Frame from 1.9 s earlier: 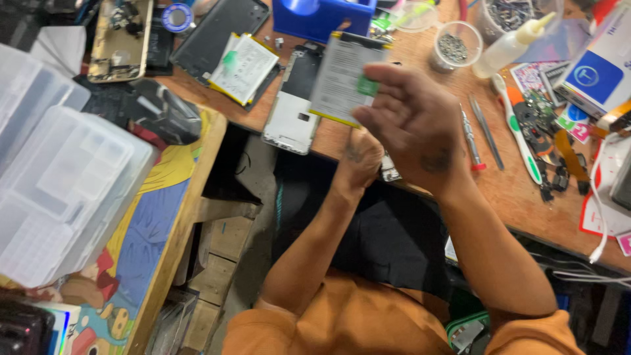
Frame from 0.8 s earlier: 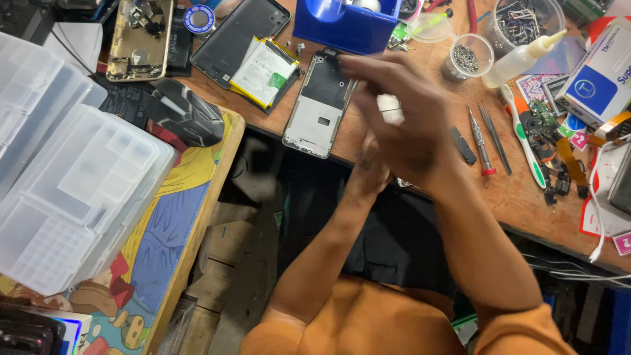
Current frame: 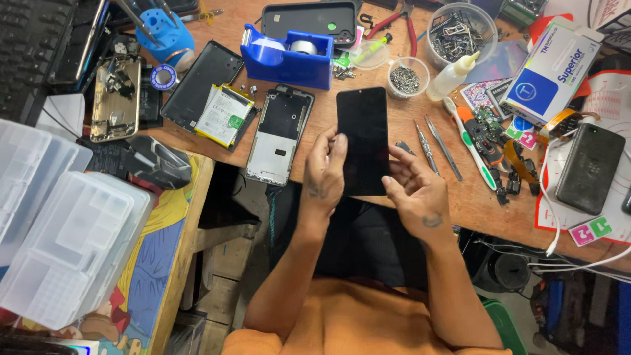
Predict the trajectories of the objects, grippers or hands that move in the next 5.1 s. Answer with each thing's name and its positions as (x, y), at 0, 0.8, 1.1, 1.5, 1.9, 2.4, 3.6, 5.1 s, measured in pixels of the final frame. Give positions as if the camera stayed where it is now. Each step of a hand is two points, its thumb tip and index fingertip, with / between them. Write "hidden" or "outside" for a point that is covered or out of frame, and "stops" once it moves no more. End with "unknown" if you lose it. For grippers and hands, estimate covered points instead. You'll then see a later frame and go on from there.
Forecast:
black smartphone screen assembly: (363, 141) (362, 146) (361, 147) (362, 150) (357, 147) (352, 151) (353, 141) (365, 156)
orange and black opener pry tool: (481, 138) (481, 138) (481, 138) (481, 138) (481, 138) (481, 138) (489, 137) (463, 128)
left hand: (342, 136)/(346, 124) (343, 148)/(346, 134) (344, 154)/(345, 134) (344, 153)/(346, 134) (341, 147)/(339, 133) (338, 143)/(338, 128) (371, 172)/(327, 118) (363, 194)/(347, 126)
right hand: (384, 181)/(388, 148) (384, 177)/(385, 150) (385, 177)/(385, 149) (385, 179)/(384, 152) (381, 177)/(385, 151) (493, 177)/(499, 167) (503, 155)/(511, 144) (424, 127)/(422, 127)

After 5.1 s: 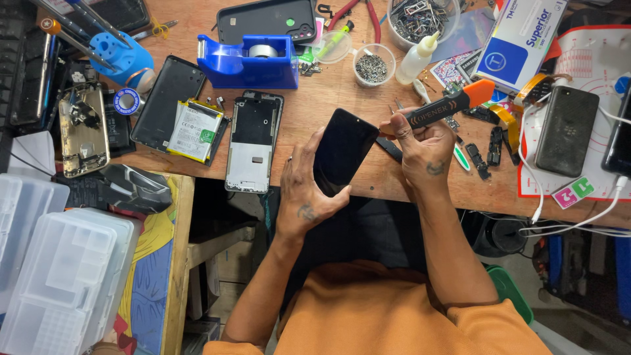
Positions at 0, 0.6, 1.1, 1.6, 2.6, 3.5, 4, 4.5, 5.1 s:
black smartphone screen assembly: (342, 153) (340, 154) (338, 153) (338, 154) (339, 156) (336, 161) (335, 162) (332, 162) (329, 158)
orange and black opener pry tool: (438, 109) (432, 110) (426, 116) (424, 115) (418, 93) (414, 118) (411, 113) (373, 102) (406, 125)
right hand: (395, 116)/(394, 116) (384, 117)/(389, 116) (378, 116)/(381, 116) (379, 123)/(383, 118) (382, 113)/(383, 115) (368, 131)/(371, 131) (379, 127)/(372, 135) (361, 128)/(365, 129) (364, 135)/(368, 131)

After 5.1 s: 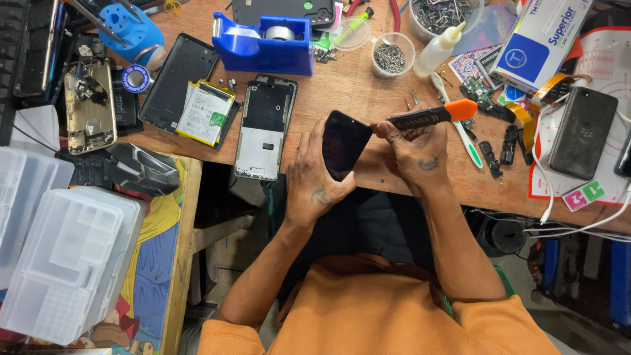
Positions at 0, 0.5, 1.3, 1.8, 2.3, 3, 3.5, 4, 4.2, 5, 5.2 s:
black smartphone screen assembly: (342, 148) (342, 149) (341, 148) (343, 142) (346, 141) stops
orange and black opener pry tool: (426, 117) (418, 102) (411, 110) stops
translucent squeeze bottle with yellow nozzle: (436, 53) (436, 53) (436, 53) (457, 45) (424, 141) (424, 141) (425, 142) (427, 146) (429, 147) (432, 158) (432, 157)
left hand: (352, 174)/(323, 113) (352, 176)/(322, 113) (357, 169)/(325, 117) (355, 152)/(323, 119) (346, 136)/(326, 111) (345, 138)/(325, 113) (348, 136)/(326, 112) (350, 136)/(328, 114) (351, 135)/(329, 114) (334, 130)/(331, 112) (334, 130)/(330, 112)
right hand: (380, 125)/(385, 122) (375, 115)/(380, 118) (470, 72)/(476, 70) (442, 54)/(462, 30) (417, 155)/(416, 124) (421, 155)/(417, 124) (416, 155)/(418, 123) (416, 158)/(419, 125) (420, 159)/(422, 127) (419, 167)/(421, 136) (422, 166)/(424, 135)

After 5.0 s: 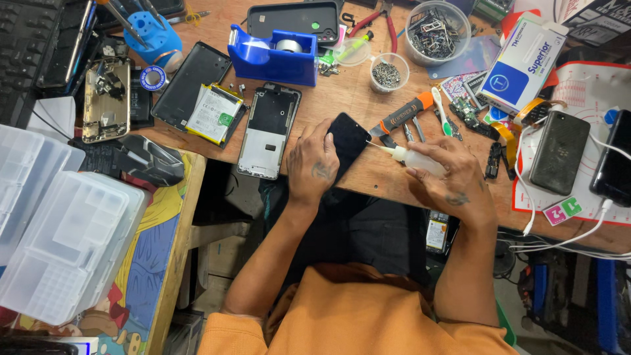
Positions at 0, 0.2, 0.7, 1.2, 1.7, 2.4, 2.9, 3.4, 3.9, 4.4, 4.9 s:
orange and black opener pry tool: (401, 115) (401, 115) (401, 115) (401, 115) (401, 115) (400, 115) (406, 87) (420, 119) (422, 124) (423, 109) (421, 112)
translucent squeeze bottle with yellow nozzle: (419, 162) (420, 161) (424, 160) (423, 112) (365, 93) stops
left hand: (330, 134)/(328, 119) (330, 134)/(327, 118) (330, 135)/(327, 118) (360, 155)/(327, 119) (360, 162)/(326, 120) (356, 161)/(326, 123) (364, 163)/(332, 125) (364, 163)/(331, 123) (363, 166)/(336, 123) (364, 171)/(339, 122) (364, 174)/(341, 123)
right hand: (408, 171)/(410, 142) (411, 170)/(413, 141) (415, 170)/(418, 141) (405, 125)/(425, 91) (352, 106)/(369, 81) (390, 134)/(386, 111) (388, 122)/(393, 108) (386, 132)/(392, 124) (387, 135)/(390, 134) (395, 126)/(393, 122) (400, 133)/(395, 125)

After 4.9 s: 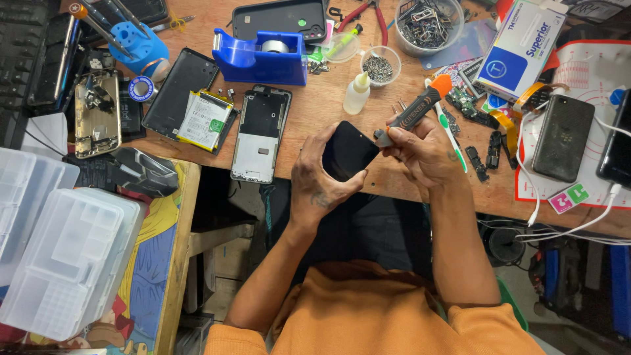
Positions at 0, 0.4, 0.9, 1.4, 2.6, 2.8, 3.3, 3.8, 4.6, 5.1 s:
black smartphone screen assembly: (347, 152) (348, 153) (346, 150) (347, 147) (349, 144) (355, 140) (350, 141) (345, 142) (346, 145) (349, 148)
orange and black opener pry tool: (416, 109) (415, 112) (421, 115) (426, 133) (436, 123) (439, 120) (443, 130) (414, 145) (401, 136) (419, 109)
left hand: (362, 174)/(336, 124) (361, 174)/(336, 124) (360, 171)/(335, 120) (363, 164)/(333, 116) (369, 165)/(336, 107) (375, 163)/(345, 98) (367, 159)/(338, 105) (359, 161)/(330, 108) (356, 163)/(330, 111) (358, 170)/(337, 113)
right hand: (397, 130)/(392, 122) (398, 132)/(391, 125) (389, 133)/(386, 126) (400, 136)/(398, 137) (411, 134)/(405, 129) (419, 132)/(411, 125) (397, 137)/(403, 131) (378, 145)/(388, 135) (371, 143)/(379, 133) (384, 135)/(382, 138)

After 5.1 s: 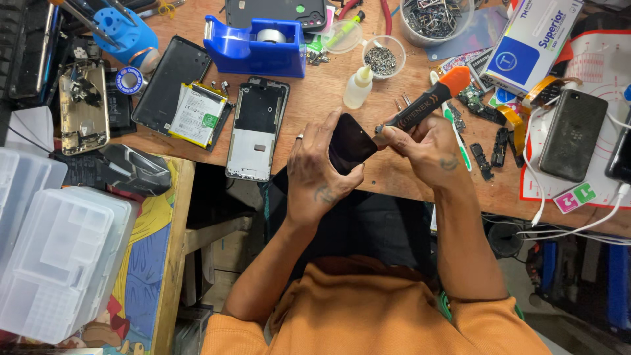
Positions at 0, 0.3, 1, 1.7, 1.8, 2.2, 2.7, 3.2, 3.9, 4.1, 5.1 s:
orange and black opener pry tool: (424, 105) (421, 108) (425, 126) (418, 127) (418, 123) (410, 122) (417, 115) (412, 112) (410, 110) (407, 111) (418, 95)
left hand: (359, 167)/(337, 108) (363, 168)/(340, 108) (364, 164)/(336, 106) (362, 161)/(342, 116) (360, 162)/(345, 119) (360, 163)/(344, 123) (356, 155)/(345, 120) (357, 158)/(360, 126) (358, 159)/(358, 139) (361, 159)/(357, 134) (361, 162)/(348, 123)
right hand: (386, 131)/(383, 133) (392, 130)/(386, 127) (387, 133)/(389, 132) (382, 138)/(384, 124) (380, 136)/(384, 123) (377, 136)/(381, 125) (379, 133)/(381, 123) (381, 136)/(379, 124) (378, 138)/(378, 125) (377, 138)/(378, 124) (386, 123)/(390, 115)

